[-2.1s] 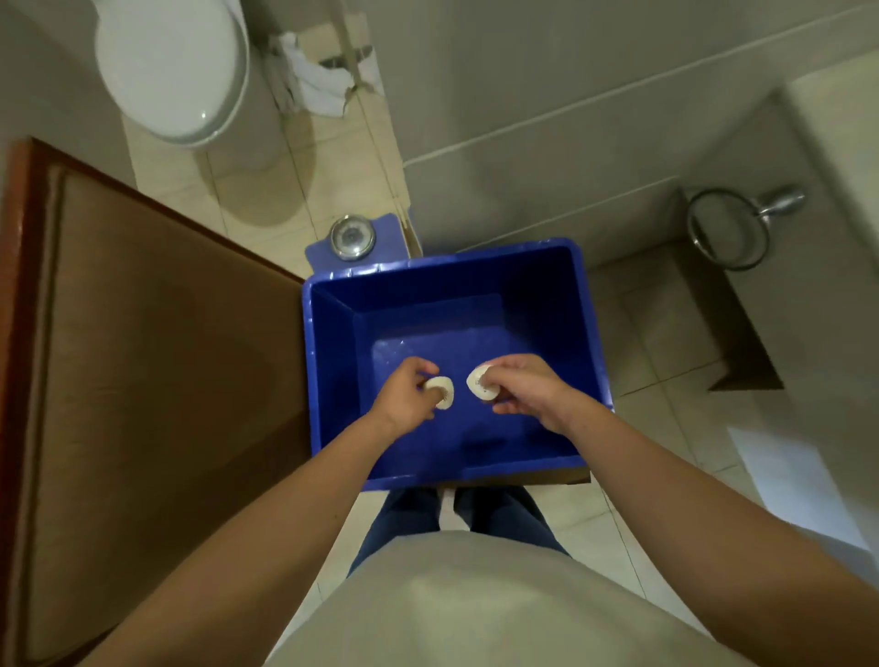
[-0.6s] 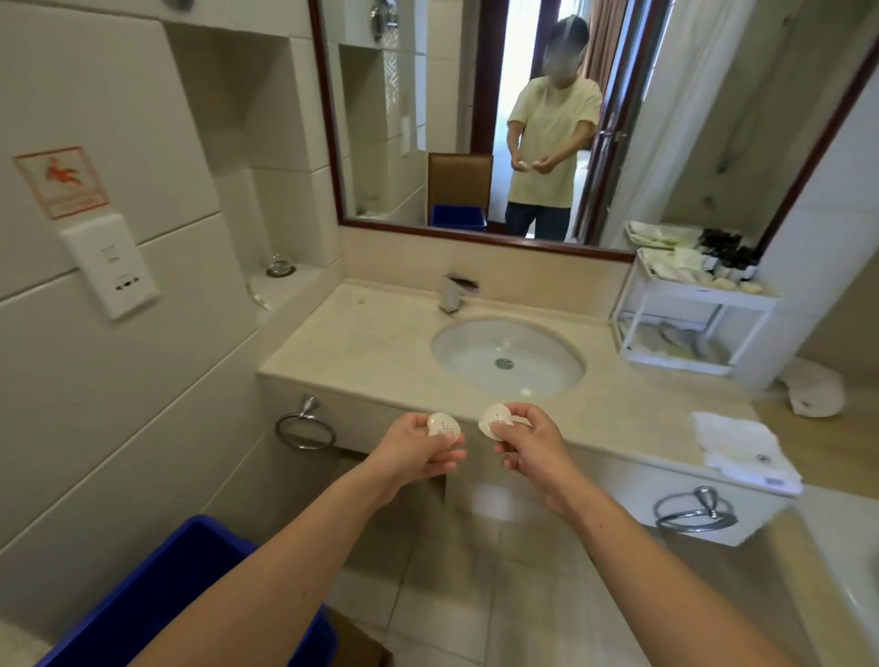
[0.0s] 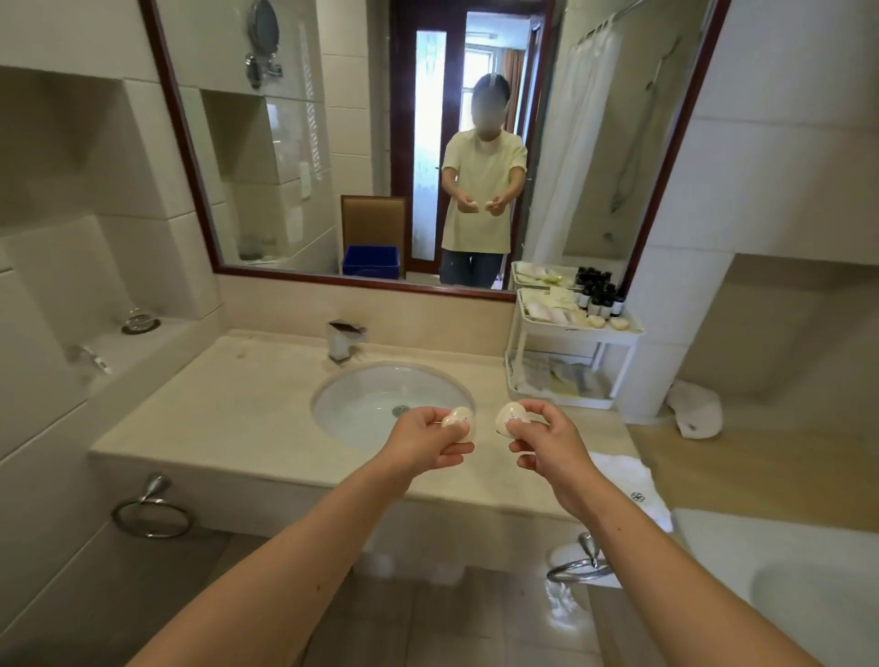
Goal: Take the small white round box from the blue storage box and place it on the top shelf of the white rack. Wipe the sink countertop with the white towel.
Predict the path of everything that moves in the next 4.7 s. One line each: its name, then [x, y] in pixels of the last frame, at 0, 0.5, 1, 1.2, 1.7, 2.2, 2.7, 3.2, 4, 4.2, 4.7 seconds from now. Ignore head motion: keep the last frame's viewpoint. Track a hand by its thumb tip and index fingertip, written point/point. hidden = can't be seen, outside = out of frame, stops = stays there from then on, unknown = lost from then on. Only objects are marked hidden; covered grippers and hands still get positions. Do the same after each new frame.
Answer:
small white round box: [459, 421] [534, 352] [568, 314] [585, 308] [602, 312] [602, 328] stops
small white round box: [511, 418] [573, 356] [608, 322] [622, 312] [626, 314] [616, 329] stops
folded white towel: [629, 490] [629, 490] [629, 490] [629, 490] [629, 490] [629, 490] [629, 490] [629, 490] [629, 490] [629, 490] [609, 481]
left hand: [467, 421]/[461, 419] [537, 354]/[536, 351] [573, 314]/[573, 313] [590, 307]/[588, 305] [608, 314]/[605, 308] [603, 323]/[602, 322] [608, 318]/[602, 316] [603, 322]/[609, 317] [599, 449]/[605, 443] [601, 477]/[604, 466] [599, 517]/[600, 488]
right hand: [509, 422]/[511, 408] [571, 359]/[573, 346] [607, 326]/[609, 315] [621, 312]/[623, 305] [623, 315]/[624, 309] [618, 326]/[613, 324] [626, 315]/[621, 311] [637, 327]/[631, 323] [635, 464]/[626, 451] [630, 490]/[620, 471] [629, 517]/[608, 485]

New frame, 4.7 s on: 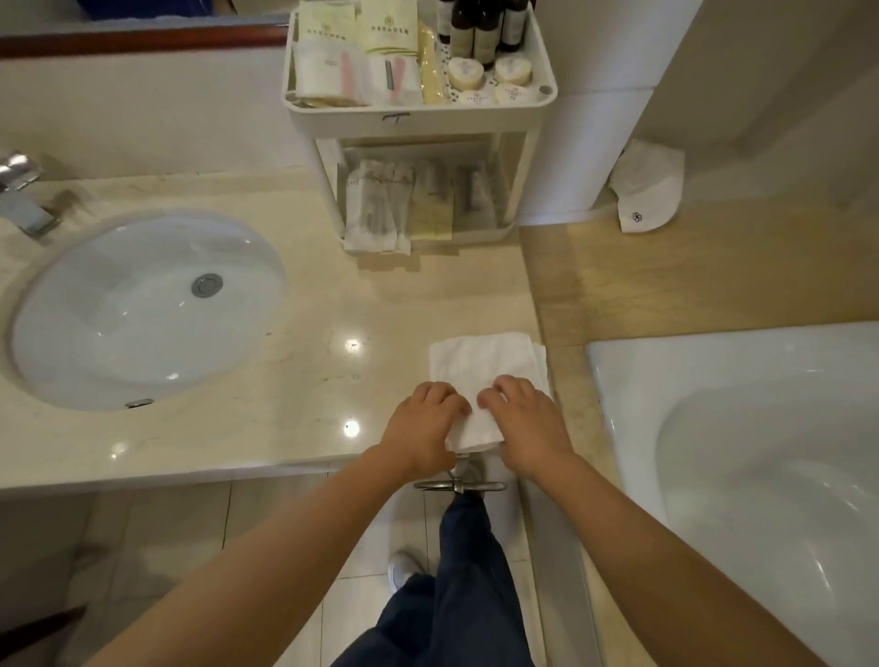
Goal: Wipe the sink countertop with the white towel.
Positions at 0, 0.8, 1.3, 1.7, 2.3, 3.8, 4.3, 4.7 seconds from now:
folded white towel: [485, 385] [486, 373] [484, 356] [480, 300] [472, 267] [378, 446] [352, 409] [335, 334]
left hand: [457, 456]/[467, 404] [460, 407]/[469, 376] [446, 383]/[476, 339] [449, 321]/[474, 281] [447, 287]/[465, 246] [328, 500]/[361, 439] [307, 460]/[329, 399] [295, 375]/[315, 326]
right hand: [505, 440]/[480, 395] [505, 414]/[491, 385] [507, 387]/[481, 340] [498, 326]/[476, 286] [487, 293]/[470, 250] [397, 486]/[365, 438] [367, 445]/[336, 399] [354, 361]/[322, 325]

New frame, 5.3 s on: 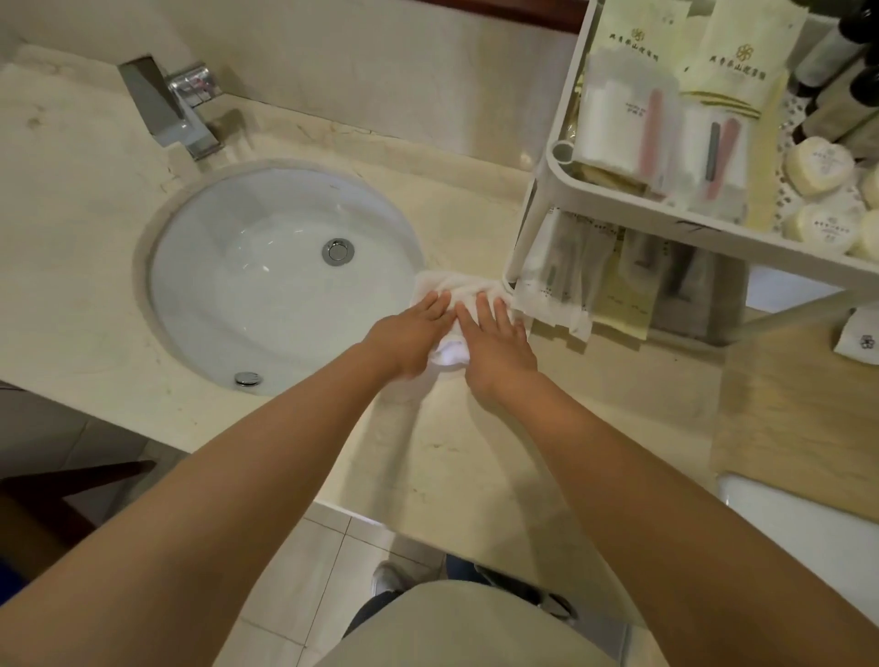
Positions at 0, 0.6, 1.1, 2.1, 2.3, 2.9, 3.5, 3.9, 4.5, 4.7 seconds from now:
folded white towel: [463, 314] [436, 410] [385, 493] [411, 383] [430, 332] [449, 220] [409, 160] [336, 145] [273, 142] [300, 151]
left hand: [423, 340]/[454, 296] [382, 453]/[419, 400] [326, 539]/[366, 479] [353, 413]/[395, 367] [373, 352]/[419, 318] [386, 229]/[437, 206] [344, 188]/[393, 149] [275, 170]/[317, 137] [230, 165]/[249, 129] [252, 191]/[285, 145]
right hand: [485, 359]/[464, 298] [453, 460]/[427, 397] [402, 543]/[378, 474] [416, 428]/[408, 366] [429, 378]/[427, 318] [434, 257]/[448, 211] [399, 195]/[412, 147] [329, 179]/[333, 130] [288, 181]/[278, 134] [314, 191]/[306, 143]

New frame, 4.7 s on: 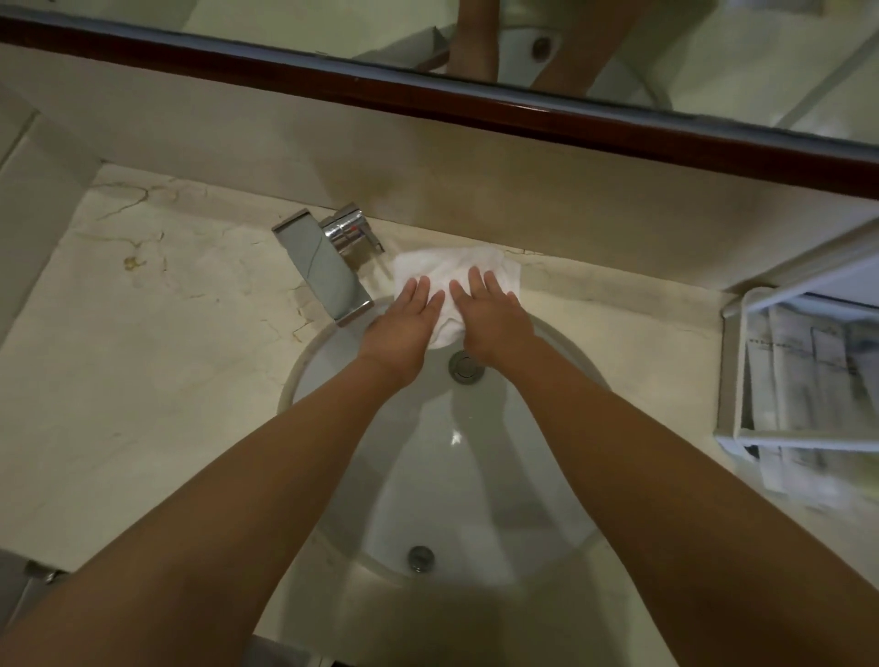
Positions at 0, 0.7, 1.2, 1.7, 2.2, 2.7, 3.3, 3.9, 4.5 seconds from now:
folded white towel: [453, 286] [616, 362] [644, 418] [649, 471] [645, 593] outside outside outside [390, 632]
left hand: [402, 336]/[435, 280] [556, 396]/[609, 354] [593, 452]/[639, 410] [598, 519]/[642, 466] [592, 638]/[640, 588] outside outside outside outside/[365, 648]
right hand: [472, 331]/[457, 274] [635, 409]/[620, 350] [661, 470]/[645, 402] [676, 529]/[650, 453] [674, 650]/[644, 569] outside outside outside/[450, 660] [432, 643]/[368, 631]

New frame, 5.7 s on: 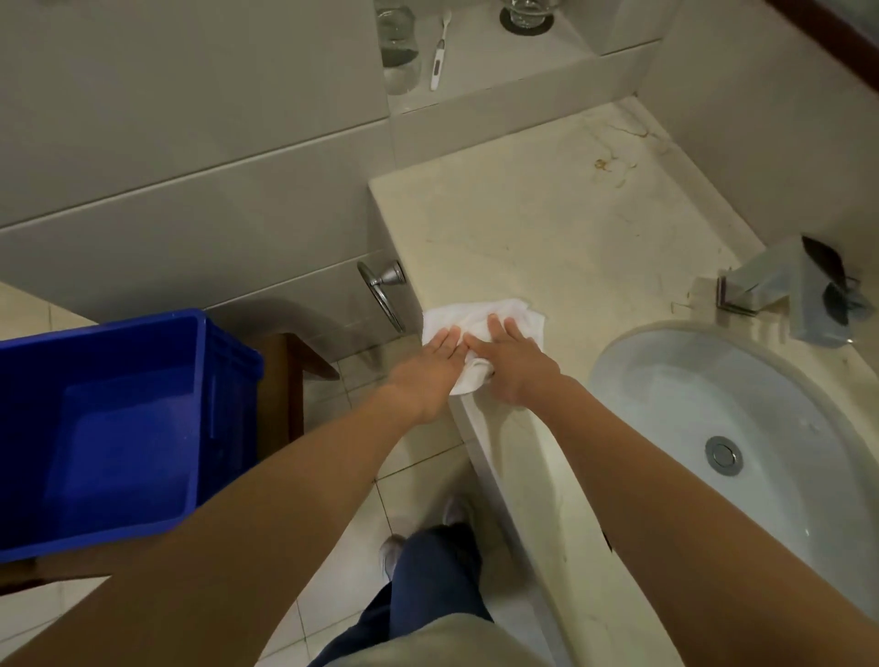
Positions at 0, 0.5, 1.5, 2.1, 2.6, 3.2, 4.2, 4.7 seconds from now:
folded white towel: [479, 337] [463, 279] [436, 198] [432, 178] [443, 188] [524, 258] [540, 332] [571, 315]
left hand: [429, 375]/[467, 327] [419, 317]/[448, 272] [388, 228]/[426, 192] [431, 213]/[428, 182] [428, 221]/[434, 192] [497, 290]/[519, 256] [518, 348]/[547, 307] [551, 323]/[583, 288]
right hand: [489, 371]/[465, 329] [465, 316]/[446, 277] [420, 240]/[428, 199] [429, 225]/[426, 185] [452, 223]/[443, 196] [525, 302]/[522, 264] [523, 360]/[559, 332] [554, 335]/[592, 311]

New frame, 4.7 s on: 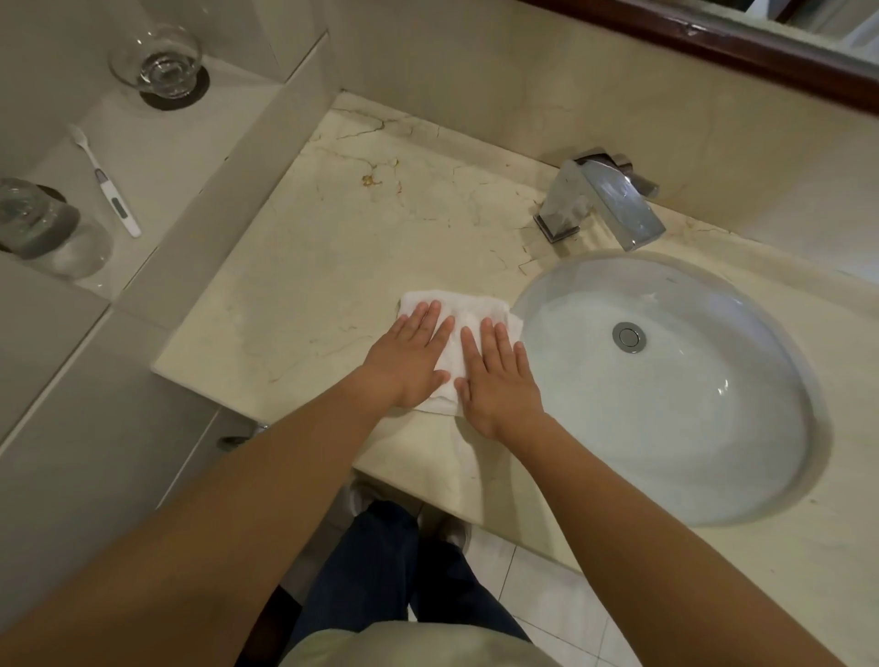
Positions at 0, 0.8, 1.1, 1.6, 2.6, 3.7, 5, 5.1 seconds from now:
folded white towel: [457, 344] [466, 224] [478, 189] [481, 175] [424, 244] [381, 372] [354, 247] [356, 229]
left hand: [447, 364]/[447, 311] [456, 238]/[466, 193] [467, 202]/[482, 160] [471, 189]/[485, 148] [414, 267]/[417, 220] [380, 405]/[367, 351] [348, 271]/[342, 224] [349, 253]/[345, 206]
right hand: [459, 373]/[470, 326] [464, 245]/[482, 208] [474, 208]/[495, 175] [476, 196]/[498, 160] [418, 273]/[434, 229] [389, 413]/[386, 356] [353, 277]/[357, 234] [353, 257]/[360, 216]

